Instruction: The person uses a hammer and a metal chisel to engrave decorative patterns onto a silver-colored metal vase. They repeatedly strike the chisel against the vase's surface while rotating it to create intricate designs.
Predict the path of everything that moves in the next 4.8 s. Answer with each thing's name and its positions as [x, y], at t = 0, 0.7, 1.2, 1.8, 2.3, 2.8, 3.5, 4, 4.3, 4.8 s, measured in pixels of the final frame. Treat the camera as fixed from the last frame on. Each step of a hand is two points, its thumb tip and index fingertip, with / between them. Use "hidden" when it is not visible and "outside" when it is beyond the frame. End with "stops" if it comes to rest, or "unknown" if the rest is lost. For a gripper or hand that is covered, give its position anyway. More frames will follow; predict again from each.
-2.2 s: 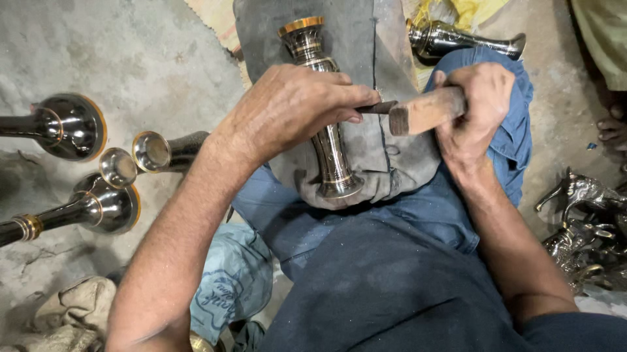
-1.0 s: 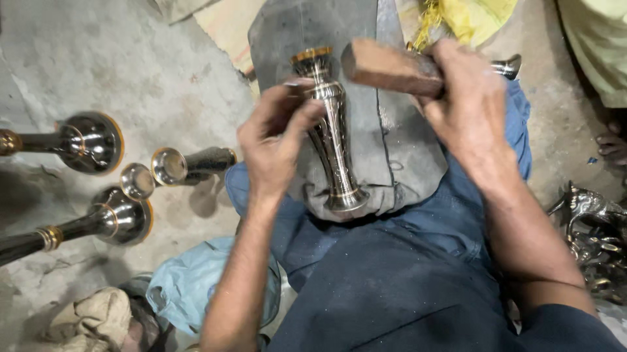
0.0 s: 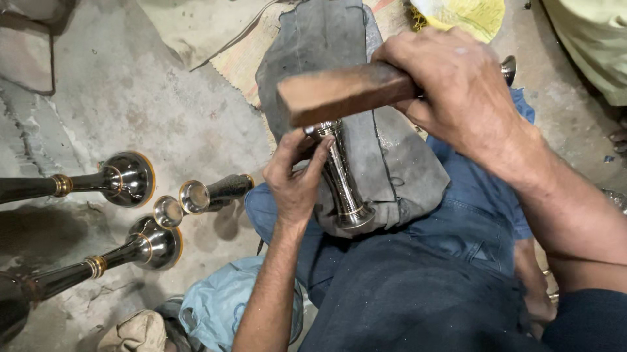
wooden block mallet: [370, 86] [387, 79] [405, 102] [410, 124] [423, 111] [436, 122] [395, 74] [359, 73] [312, 76] [306, 86]
dark metal chisel: [310, 137] [322, 118] [324, 134] [346, 138] [341, 127] [359, 141] [328, 122] [298, 129] [299, 136] [302, 133]
left hand: [327, 142]/[312, 128] [330, 137]/[315, 111] [340, 144]/[333, 114] [345, 154]/[354, 129] [343, 144]/[348, 116] [350, 152]/[363, 134] [335, 139]/[325, 114] [311, 131]/[297, 123] [318, 133]/[302, 132] [320, 136]/[304, 132]
right hand: [388, 89]/[381, 59] [402, 95]/[407, 67] [424, 110]/[420, 85] [424, 139]/[425, 117] [419, 120]/[431, 98] [428, 113]/[444, 108] [406, 96]/[416, 65] [378, 70]/[374, 46] [355, 21]/[327, 27] [335, 54]/[326, 47]

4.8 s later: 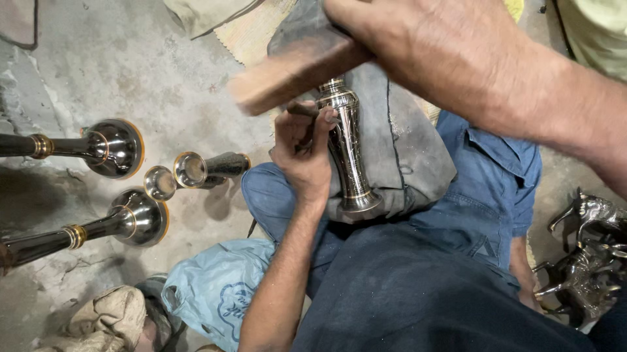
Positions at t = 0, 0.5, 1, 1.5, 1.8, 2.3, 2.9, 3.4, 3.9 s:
wooden block mallet: [328, 56] [385, 45] [421, 49] [436, 73] [431, 95] [441, 85] [441, 102] [412, 38] [345, 53]
dark metal chisel: [310, 112] [320, 108] [352, 93] [365, 99] [357, 111] [362, 99] [363, 113] [333, 98] [311, 105]
left hand: [328, 117]/[311, 111] [341, 110]/[320, 84] [355, 113]/[350, 88] [364, 117]/[366, 89] [360, 126]/[361, 99] [358, 118]/[365, 87] [360, 125]/[370, 103] [340, 114]/[332, 88] [332, 119]/[318, 107]
right hand: [364, 24]/[357, 15] [424, 27]/[411, 10] [435, 64]/[439, 32] [438, 87]/[448, 73] [439, 97]/[447, 82] [443, 93]/[453, 74] [451, 90]/[458, 84] [434, 66]/[436, 38] [383, 49]/[385, 27]

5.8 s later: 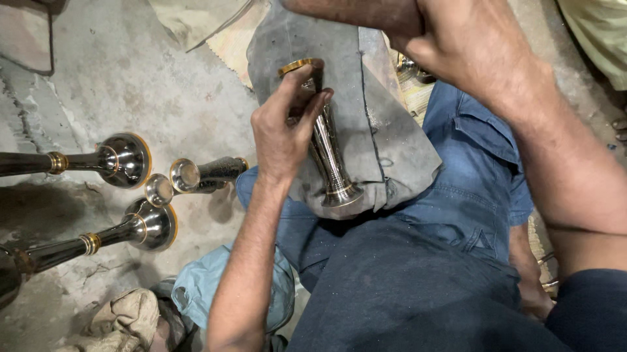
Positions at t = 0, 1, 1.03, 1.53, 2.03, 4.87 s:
wooden block mallet: [384, 10] [407, 36] [424, 31] [404, 80] [433, 71] [382, 34]
dark metal chisel: [317, 83] [324, 76] [325, 78] [348, 87] [335, 78] [323, 85]
left hand: [325, 99]/[310, 68] [329, 99]/[318, 66] [331, 98]/[321, 64] [346, 102]/[348, 71] [335, 98]/[336, 60] [329, 99]/[317, 72]
right hand: [402, 37]/[411, 6] [416, 64]/[427, 27] [415, 67]/[425, 36] [415, 98]/[426, 80] [418, 88]/[437, 68] [416, 43]/[412, 10]

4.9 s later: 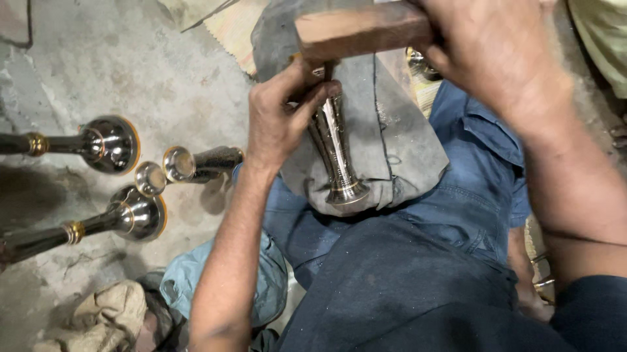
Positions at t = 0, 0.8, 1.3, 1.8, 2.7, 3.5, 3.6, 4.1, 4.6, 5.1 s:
wooden block mallet: [392, 26] [413, 66] [361, 46] [307, 26] [379, 23] [411, 33] [429, 15] [410, 45] [435, 80] [433, 67]
dark metal chisel: [327, 76] [330, 89] [297, 74] [266, 102] [325, 69] [338, 71] [338, 68] [338, 77] [354, 90] [323, 69]
left hand: [333, 91]/[322, 62] [333, 102]/[339, 73] [305, 91]/[289, 65] [281, 104]/[266, 98] [330, 88]/[320, 54] [341, 91]/[338, 54] [340, 90]/[335, 54] [341, 96]/[336, 60] [350, 107]/[358, 79] [331, 92]/[331, 61]
right hand: [426, 37]/[426, 2] [430, 60]/[440, 40] unknown

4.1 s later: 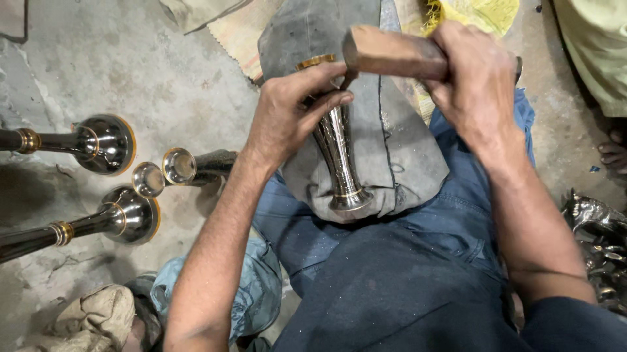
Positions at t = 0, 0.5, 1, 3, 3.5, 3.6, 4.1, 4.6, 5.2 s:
wooden block mallet: [416, 57] [438, 91] [437, 79] hidden hidden hidden [371, 23] [429, 79] [436, 53]
dark metal chisel: [345, 84] [360, 98] [331, 75] [308, 86] [310, 84] [307, 85] [310, 90] [342, 103] [331, 94]
left hand: [347, 103]/[344, 67] [355, 115]/[365, 87] [338, 99]/[340, 68] [322, 102]/[309, 79] [320, 101]/[312, 83] [316, 103]/[306, 79] [321, 103]/[313, 82] [341, 117]/[347, 89] [330, 111]/[337, 88]
right hand: [431, 74]/[440, 49] [436, 90]/[454, 80] [437, 80]/[451, 68] unknown

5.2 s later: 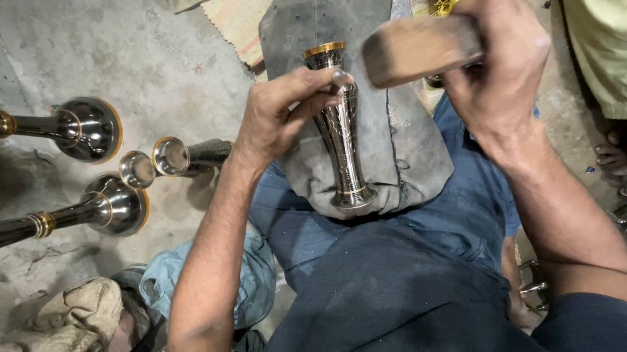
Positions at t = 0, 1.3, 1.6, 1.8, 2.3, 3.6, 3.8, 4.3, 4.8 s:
wooden block mallet: [446, 45] hidden [311, 30] [335, 70] [354, 56] [366, 24] [334, 21] [331, 19] hidden
dark metal chisel: [334, 84] [303, 86] [288, 94] [262, 135] [276, 157] [290, 81] [291, 84] [299, 81] [319, 64]
left hand: [332, 103]/[341, 78] [319, 97]/[305, 76] [297, 100]/[286, 86] [272, 134]/[263, 123] [286, 157]/[277, 147] [305, 88]/[287, 76] [306, 89]/[292, 77] [315, 87]/[296, 79] [330, 79]/[314, 61]

